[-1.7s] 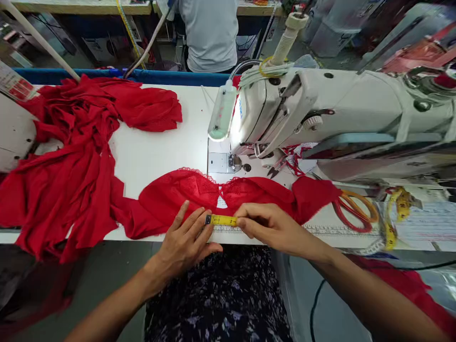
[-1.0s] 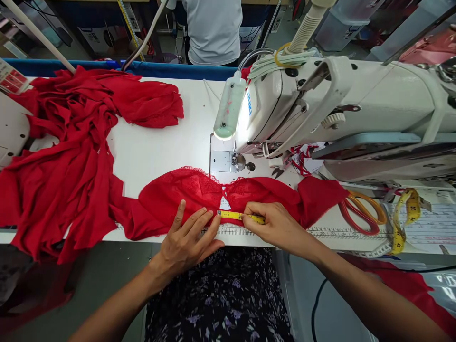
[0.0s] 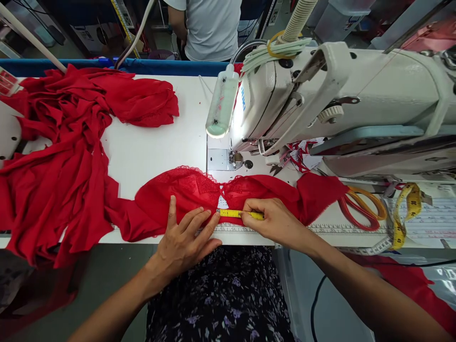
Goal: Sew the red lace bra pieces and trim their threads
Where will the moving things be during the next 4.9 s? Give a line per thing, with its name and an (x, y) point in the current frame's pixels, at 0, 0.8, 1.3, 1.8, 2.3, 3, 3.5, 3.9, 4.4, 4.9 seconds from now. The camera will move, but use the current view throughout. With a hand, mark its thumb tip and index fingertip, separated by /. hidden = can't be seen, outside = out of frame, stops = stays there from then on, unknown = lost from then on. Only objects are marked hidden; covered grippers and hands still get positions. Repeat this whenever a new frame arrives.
right hand: (244, 214)/(253, 223) (247, 215)/(249, 222) (247, 225)/(228, 214) (234, 218)/(232, 215) (231, 214)/(227, 216) (234, 215)/(231, 215) (244, 210)/(242, 207) (243, 208)/(243, 209) (243, 209)/(243, 210) (260, 265)/(258, 256)

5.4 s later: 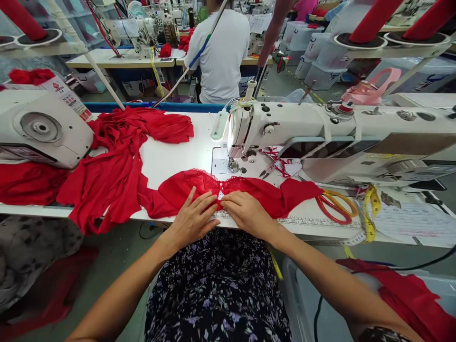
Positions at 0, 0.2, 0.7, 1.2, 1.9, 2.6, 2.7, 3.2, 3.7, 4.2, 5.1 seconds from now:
left hand: (217, 220)/(220, 206) (213, 220)/(218, 205) (216, 221)/(219, 203) (216, 218)/(219, 202) (220, 217)/(220, 200) (223, 225)/(221, 207) (224, 224)/(222, 206) (213, 212)/(219, 200) (214, 202)/(217, 204) (212, 208)/(217, 203) (219, 205)/(217, 179)
right hand: (227, 207)/(218, 207) (228, 209)/(219, 206) (232, 208)/(221, 204) (242, 211)/(231, 204) (231, 194)/(220, 190) (220, 185)/(215, 191) (220, 185)/(214, 190) (216, 182)/(220, 183) (216, 180)/(220, 184) (216, 181)/(221, 185) (227, 206)/(224, 179)

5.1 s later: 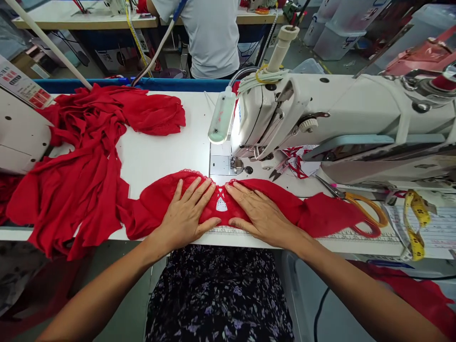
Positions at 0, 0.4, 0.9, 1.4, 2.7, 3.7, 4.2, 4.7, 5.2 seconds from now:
left hand: (219, 219)/(216, 185) (219, 217)/(216, 182) (226, 235)/(227, 210) (224, 253)/(226, 224) (239, 252)/(234, 224) (232, 255)/(236, 232) (230, 263)/(230, 247) (228, 245)/(226, 224) (224, 258)/(228, 218)
right hand: (230, 221)/(225, 187) (230, 219)/(226, 186) (231, 203)/(217, 191) (224, 216)/(214, 190) (238, 206)/(219, 197) (227, 217)/(214, 192) (259, 227)/(250, 209) (250, 230)/(238, 213) (227, 233)/(221, 199)

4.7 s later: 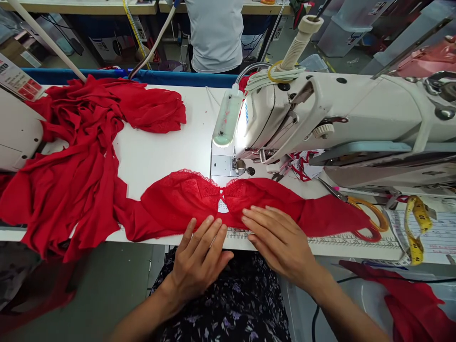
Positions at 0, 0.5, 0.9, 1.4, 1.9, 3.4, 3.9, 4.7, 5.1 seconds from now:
left hand: (229, 250)/(228, 228) (224, 262)/(229, 221) (226, 264)/(225, 219) (229, 264)/(226, 222) (213, 234)/(223, 217) (234, 233)/(229, 204) (230, 236)/(230, 205) (213, 205)/(219, 195) (215, 212)/(218, 186)
right hand: (251, 235)/(240, 218) (227, 236)/(222, 201) (227, 240)/(223, 201) (225, 224)/(220, 192) (250, 238)/(242, 210) (227, 185)/(229, 189) (228, 195)/(230, 197) (231, 210)/(226, 195) (228, 221)/(228, 188)

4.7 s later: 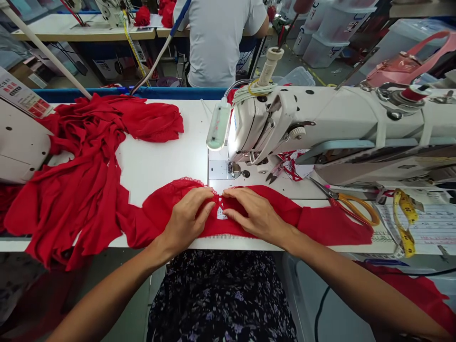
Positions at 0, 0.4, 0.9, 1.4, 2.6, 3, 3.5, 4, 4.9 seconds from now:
red lace bra piece: (219, 204) (220, 203) (220, 201) (220, 202) (219, 203) (219, 203) (220, 202) (228, 203) (233, 202)
left hand: (212, 206)/(217, 196) (214, 214)/(216, 189) (212, 213)/(225, 201) (213, 212)/(216, 190) (218, 215)/(222, 202) (217, 214)/(221, 201) (217, 215)/(222, 203) (228, 198)/(224, 202) (232, 201)/(224, 206)
right hand: (229, 211)/(223, 196) (227, 221)/(225, 190) (227, 220)/(228, 184) (228, 218)/(231, 180) (226, 196)/(226, 195) (229, 193)/(231, 197) (228, 194)/(231, 196) (240, 193)/(237, 194) (244, 190)/(238, 188)

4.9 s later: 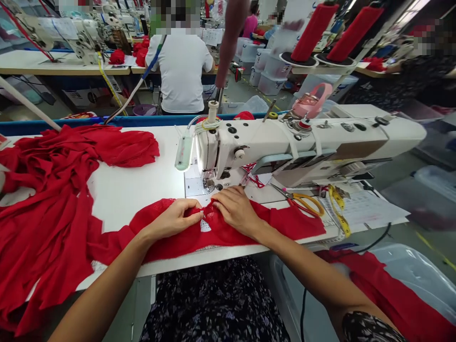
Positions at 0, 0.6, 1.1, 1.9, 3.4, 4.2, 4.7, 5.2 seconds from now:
red lace bra piece: (208, 215) (210, 216) (206, 218) (204, 222) (209, 216) (209, 222) (192, 231) (193, 221)
small metal thread snips: (244, 182) (244, 182) (244, 182) (244, 182) hidden (225, 215) (215, 282) (217, 240)
left hand: (206, 213)/(201, 220) (207, 212)/(199, 220) (204, 213)/(201, 219) (199, 212)/(202, 217) (206, 211)/(194, 217) (206, 220)/(203, 227) (191, 201)/(196, 199) (187, 238)/(190, 238)
right hand: (217, 202)/(212, 201) (243, 203)/(233, 200) (236, 236)/(224, 234) (211, 246)/(203, 244) (253, 181)/(245, 177) (223, 215)/(222, 217) (206, 267)/(194, 273) (219, 220)/(210, 214)

